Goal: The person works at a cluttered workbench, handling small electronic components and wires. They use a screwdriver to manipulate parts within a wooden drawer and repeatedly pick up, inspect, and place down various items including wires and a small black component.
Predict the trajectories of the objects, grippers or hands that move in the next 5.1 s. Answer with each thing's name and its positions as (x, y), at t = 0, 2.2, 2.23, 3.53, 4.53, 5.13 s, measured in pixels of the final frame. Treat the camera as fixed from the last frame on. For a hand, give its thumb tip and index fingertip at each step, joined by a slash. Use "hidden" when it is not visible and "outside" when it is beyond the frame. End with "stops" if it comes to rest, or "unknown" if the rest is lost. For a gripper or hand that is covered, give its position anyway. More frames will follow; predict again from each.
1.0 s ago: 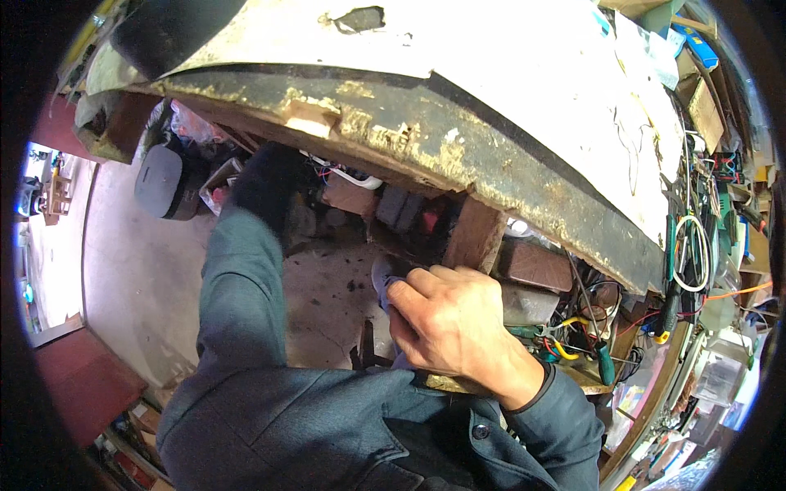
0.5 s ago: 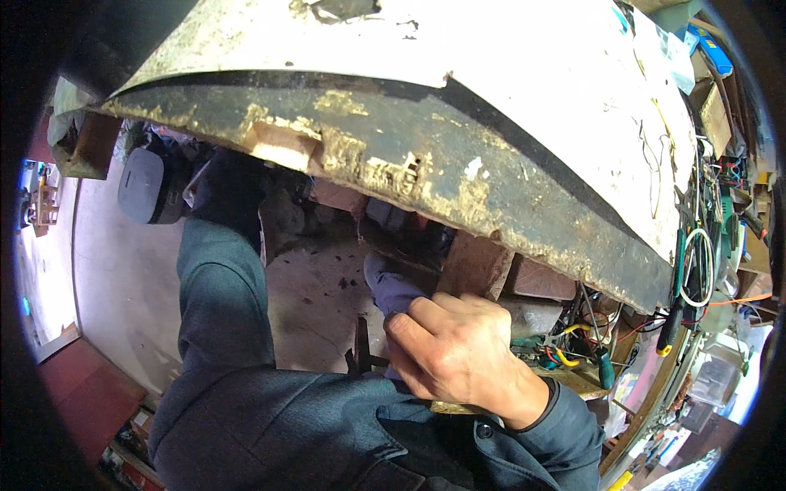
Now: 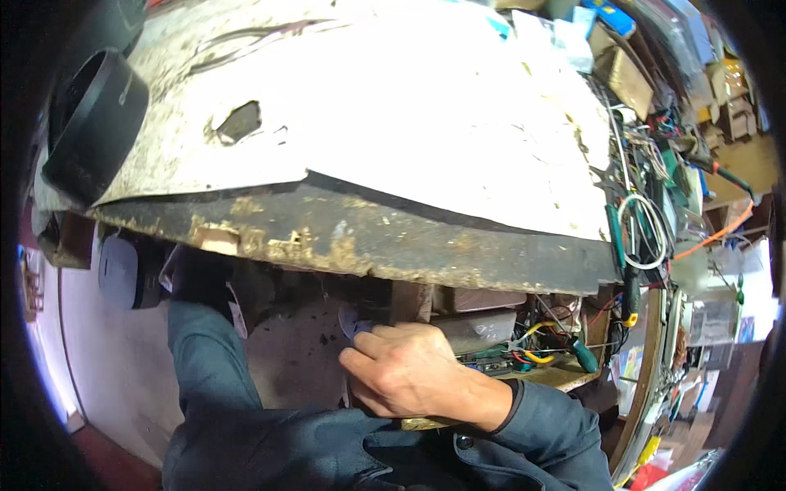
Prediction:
long metal scissors: (252, 42) (252, 42) (252, 42) (233, 48) (543, 299) (541, 290)
left hand: (249, 173)/(244, 163) (473, 352)/(449, 358) (471, 354)/(447, 360) (465, 352)/(446, 350) (468, 344)/(446, 342) (473, 338)/(449, 339)
right hand: (359, 385)/(360, 368) (525, 125)/(525, 125) (528, 122)/(525, 121) (279, 35)/(287, 38) (564, 321)/(568, 308) (570, 310)/(569, 303)

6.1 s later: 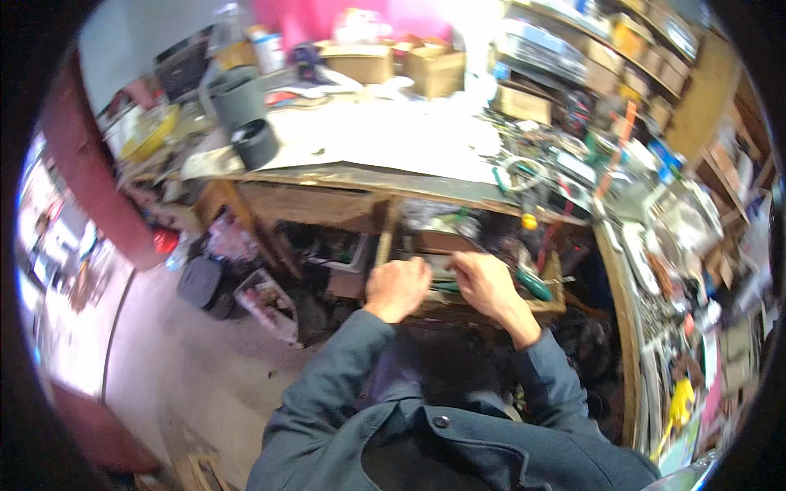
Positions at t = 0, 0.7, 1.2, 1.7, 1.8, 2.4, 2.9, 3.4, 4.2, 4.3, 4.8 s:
teal-handled cutting pliers: (505, 176) (506, 181) (530, 122) (513, 188) (491, 250) (452, 353) (463, 282) (459, 284) stops
left hand: (430, 266)/(416, 273) (429, 265)/(416, 272) (429, 264)/(416, 274) (425, 262)/(414, 266) (424, 263)/(420, 269) (428, 352)/(420, 359) (467, 290)/(466, 275) (468, 299)/(457, 289) (468, 308)/(454, 301) stops
right hand: (462, 270)/(457, 265) (495, 174)/(498, 152) (516, 123)/(538, 94) (532, 166)/(505, 154) (513, 218)/(488, 199) (452, 371)/(440, 369) (506, 348)/(504, 347) (506, 348)/(510, 339) (521, 349)/(528, 343) stops

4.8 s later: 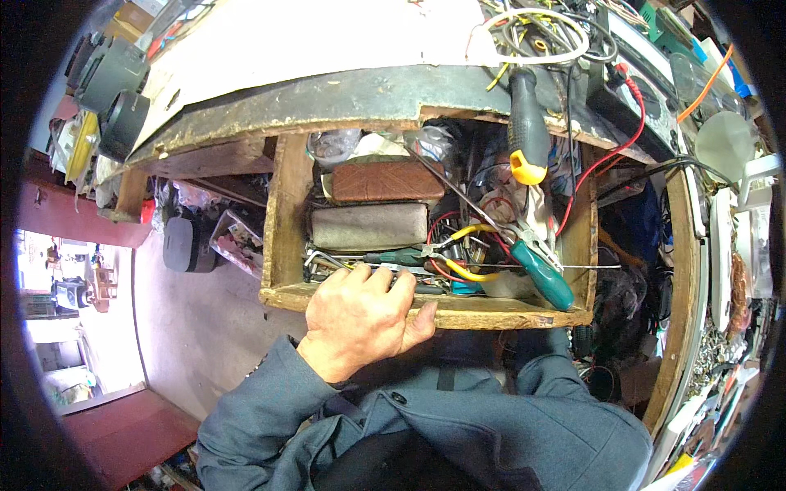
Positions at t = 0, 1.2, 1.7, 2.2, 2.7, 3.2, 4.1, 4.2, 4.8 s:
coiled white cable: (534, 37) (534, 37) (534, 37) (548, 3) hidden hidden hidden hidden hidden
left hand: (419, 308)/(395, 294) (442, 285)/(409, 278) (424, 277)/(416, 257) (399, 254)/(392, 243) (400, 251)/(379, 250) (408, 249)/(390, 249) (399, 255)/(382, 253) (399, 255)/(382, 253) (393, 256)/(375, 259)
right hand: (532, 267)/(542, 258) (481, 274)/(487, 265) (543, 201)/(538, 173) (551, 30)/(543, 23) unknown

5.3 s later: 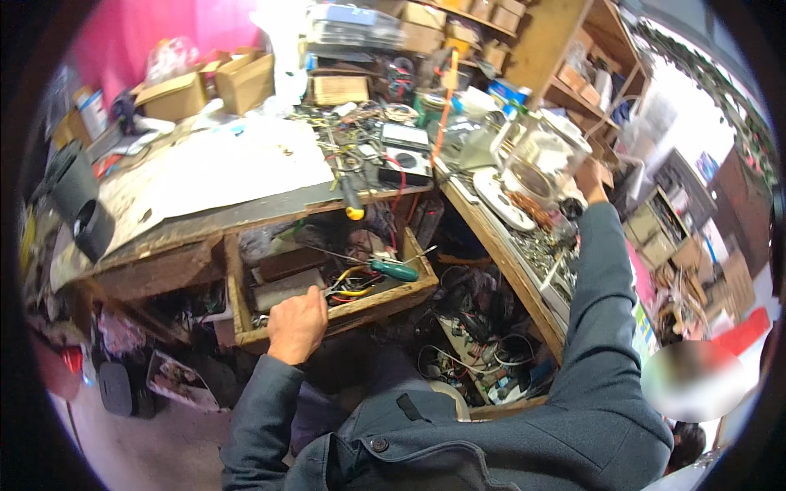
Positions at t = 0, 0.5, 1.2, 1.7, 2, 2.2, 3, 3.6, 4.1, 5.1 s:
black and yellow screwdriver: (350, 198) (350, 198) (350, 198) (350, 198) (350, 198) (350, 198) (347, 196) (380, 102) (373, 87) hidden
left hand: (320, 296)/(310, 305) (323, 293)/(312, 303) (296, 290)/(290, 293) (298, 290)/(293, 298) (298, 290)/(292, 298) (298, 291)/(291, 300) (299, 290)/(292, 299) (299, 290)/(293, 300) (302, 290)/(294, 300) (306, 285)/(298, 294)
right hand: (571, 162)/(569, 162) (621, 133)/(621, 132) (366, 169)/(357, 163) (365, 109)/(368, 110) (340, 110)/(345, 107) (331, 119)/(335, 119) (339, 169)/(331, 158) (398, 109)/(394, 109) (405, 99)/(392, 93) (321, 184)/(308, 168)

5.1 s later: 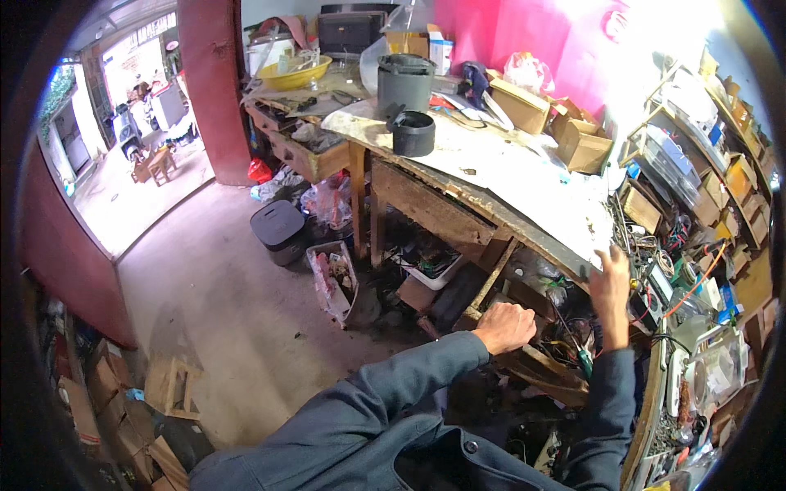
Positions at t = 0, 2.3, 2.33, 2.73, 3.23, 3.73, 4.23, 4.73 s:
left hand: (533, 324)/(521, 324) (517, 327)/(510, 326) stops
right hand: (598, 271)/(599, 254) (529, 319)/(525, 310) stops

